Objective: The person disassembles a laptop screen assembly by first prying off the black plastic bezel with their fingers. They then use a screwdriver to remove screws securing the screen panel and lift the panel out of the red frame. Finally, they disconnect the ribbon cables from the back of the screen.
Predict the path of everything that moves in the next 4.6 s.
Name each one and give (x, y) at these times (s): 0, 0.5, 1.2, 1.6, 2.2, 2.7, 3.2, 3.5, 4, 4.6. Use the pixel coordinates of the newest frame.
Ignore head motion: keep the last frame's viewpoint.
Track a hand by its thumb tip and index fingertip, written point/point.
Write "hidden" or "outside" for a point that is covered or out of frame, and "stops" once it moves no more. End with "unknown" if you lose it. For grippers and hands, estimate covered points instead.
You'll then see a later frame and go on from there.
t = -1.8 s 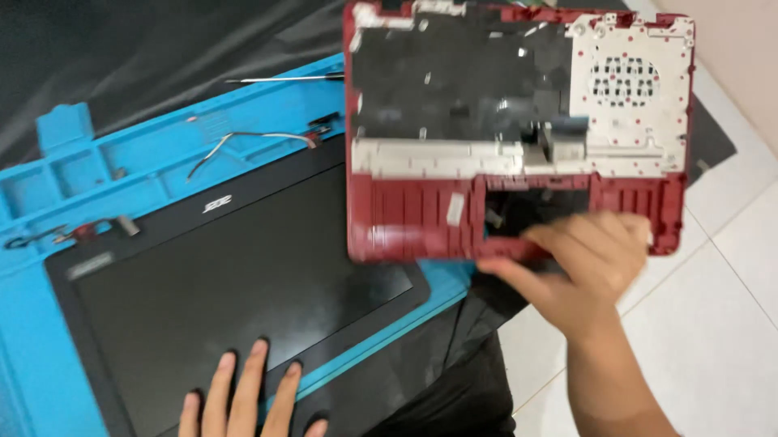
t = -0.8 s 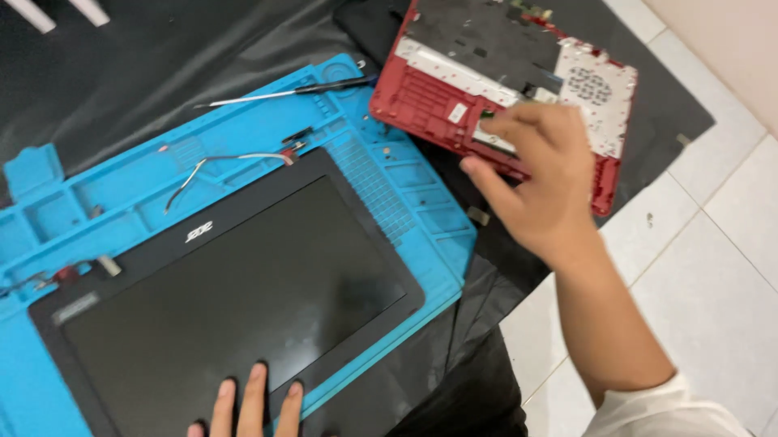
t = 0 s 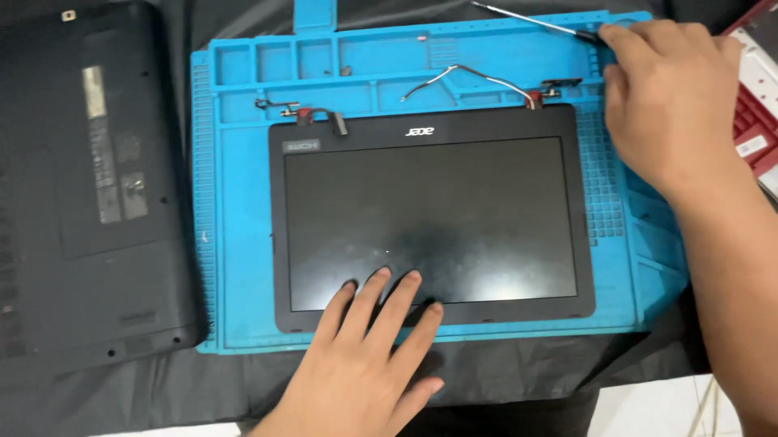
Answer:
left hand: (436, 388)/(434, 309) (500, 301)/(516, 221) (494, 268)/(492, 195) (488, 268)/(485, 195) (496, 261)/(481, 182) (496, 259)/(478, 181) (393, 159)/(381, 110) (367, 146)/(379, 109) (369, 153)/(381, 128) (380, 155)/(357, 123)
right hand: (636, 86)/(619, 56) (633, 80)/(619, 59) (517, 154)/(510, 118) (527, 143)/(520, 114) (544, 149)/(528, 132) (460, 130)/(461, 105) (468, 146)/(454, 118) (468, 148)/(446, 127) (449, 154)/(434, 138) (455, 143)/(459, 109)

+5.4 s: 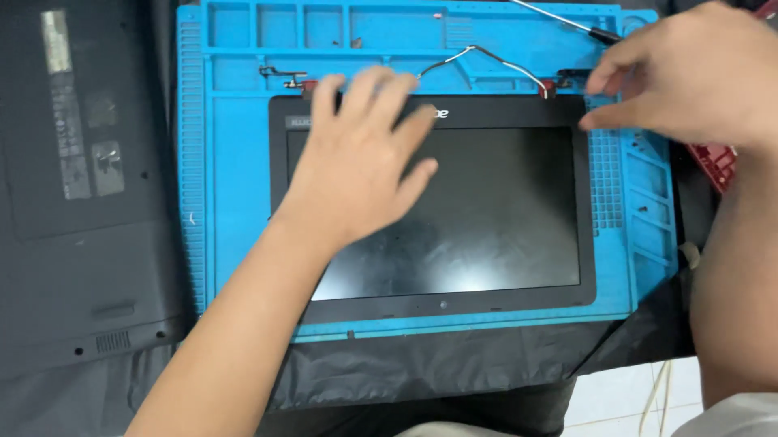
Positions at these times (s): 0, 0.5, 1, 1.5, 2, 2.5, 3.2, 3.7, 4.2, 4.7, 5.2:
left hand: (427, 167)/(425, 116) (441, 192)/(452, 133) (444, 191)/(454, 133) (447, 189)/(457, 129) (530, 132)/(535, 106) (527, 125)/(531, 107) (533, 138)/(532, 104) (533, 129)/(531, 128) (545, 138)/(548, 138) (532, 148)/(527, 149) (532, 131)/(526, 134)
right hand: (596, 123)/(610, 80) (555, 146)/(576, 98) (535, 136)/(550, 107) (560, 106)/(557, 105) (562, 115)/(562, 105) (569, 110)/(561, 102) (555, 144)/(559, 114) (582, 155)/(597, 116) (580, 141)/(603, 104) (579, 150)/(589, 137) (575, 159)/(594, 162)

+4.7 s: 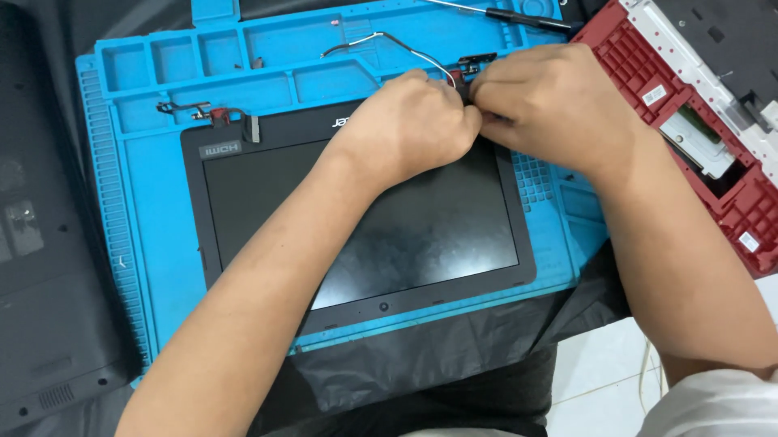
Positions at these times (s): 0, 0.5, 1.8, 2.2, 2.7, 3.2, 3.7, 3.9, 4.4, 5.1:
Acer laptop screen with black bezel: (357, 212) (360, 207) (349, 210) (354, 212) (354, 208) (356, 208) (365, 210) (368, 205) (370, 191) (372, 193)
left hand: (446, 124)/(441, 127) (439, 108)/(435, 111) (376, 125)/(371, 118) (380, 130)/(377, 127) (367, 130)/(351, 114) (357, 134)/(333, 118) (358, 131)/(345, 112) (356, 133)/(347, 107) (352, 120)/(335, 110) (306, 121)/(297, 117)
right hand: (484, 119)/(488, 104) (484, 128)/(498, 128) (447, 112)/(437, 105) (414, 125)/(397, 92) (390, 135)/(377, 94) (382, 127)/(376, 91) (373, 137)/(365, 93) (379, 134)/(365, 91) (366, 126)/(364, 93) (323, 135)/(317, 94)

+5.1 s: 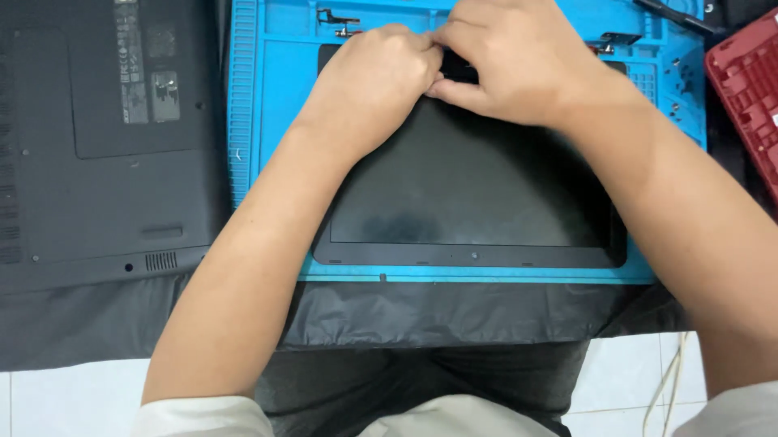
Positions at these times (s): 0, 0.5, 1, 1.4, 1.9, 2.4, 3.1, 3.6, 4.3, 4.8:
Acer laptop screen with black bezel: (472, 160) (463, 157) (465, 155) (459, 153) (452, 151) (456, 153) (455, 153) (451, 153) (451, 149) (442, 151)
left hand: (430, 75)/(422, 68) (385, 69)/(388, 35) (367, 76)/(355, 55) (345, 73)/(333, 49) (325, 81)/(308, 32) (327, 76)/(311, 37) (321, 88)/(306, 35) (330, 86)/(303, 41) (323, 79)/(298, 31) (314, 150)/(282, 119)
right hand: (444, 91)/(453, 48) (441, 81)/(441, 57) (437, 80)/(436, 54) (396, 85)/(404, 55) (382, 70)/(394, 64) (391, 74)/(380, 54) (368, 75)/(376, 68) (355, 74)/(361, 69) (358, 78)/(368, 43) (358, 87)/(363, 36)

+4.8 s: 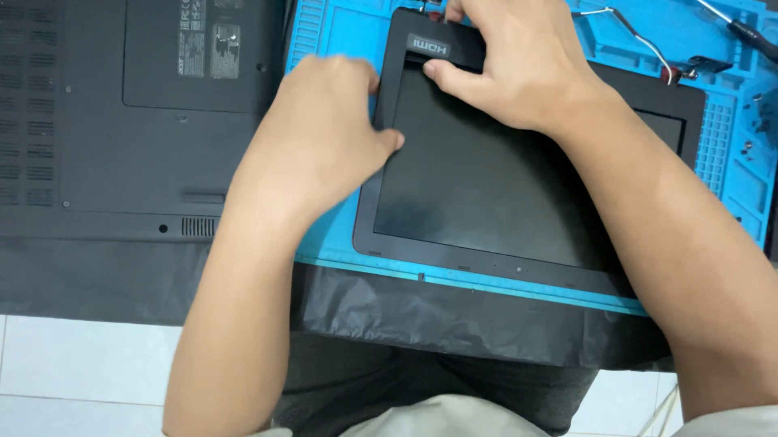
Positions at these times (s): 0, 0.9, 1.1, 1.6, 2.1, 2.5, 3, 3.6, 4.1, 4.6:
Acer laptop screen with black bezel: (525, 163) (531, 169) (532, 169) (535, 173) (540, 179) (531, 180) (534, 181) (535, 184) (542, 193) (545, 198)
left hand: (392, 137)/(366, 97) (387, 175)/(356, 166) (392, 163)/(358, 160) (397, 160)/(365, 135) (420, 213)/(402, 174) (433, 279)/(412, 244) (426, 283)/(410, 245) (431, 288)/(410, 253) (440, 295)/(421, 262) (492, 311)/(460, 271)

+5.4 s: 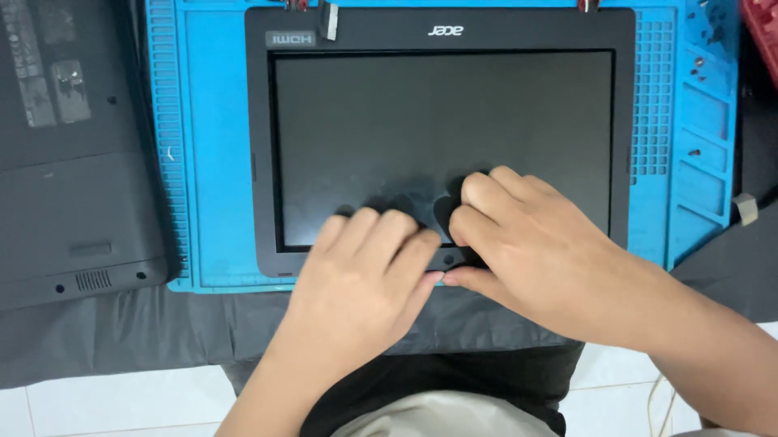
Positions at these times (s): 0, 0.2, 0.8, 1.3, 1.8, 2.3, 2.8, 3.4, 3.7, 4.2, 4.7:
left hand: (436, 282)/(430, 243) (440, 286)/(431, 245) (441, 275)/(433, 241) (433, 272)/(434, 242) (455, 284)/(442, 249) (482, 293)/(443, 266) (503, 291)/(468, 265) (536, 289)/(509, 265) (541, 291)/(515, 267) (562, 282)/(538, 260) (574, 263)/(573, 253)
right hand: (453, 288)/(469, 246) (454, 288)/(468, 244) (452, 290)/(466, 241) (447, 294)/(468, 242) (525, 291)/(521, 238) (517, 283)/(523, 251) (517, 282)/(530, 244) (568, 277)/(588, 244) (570, 279)/(592, 241) (611, 285)/(619, 228) (616, 275)/(621, 237)

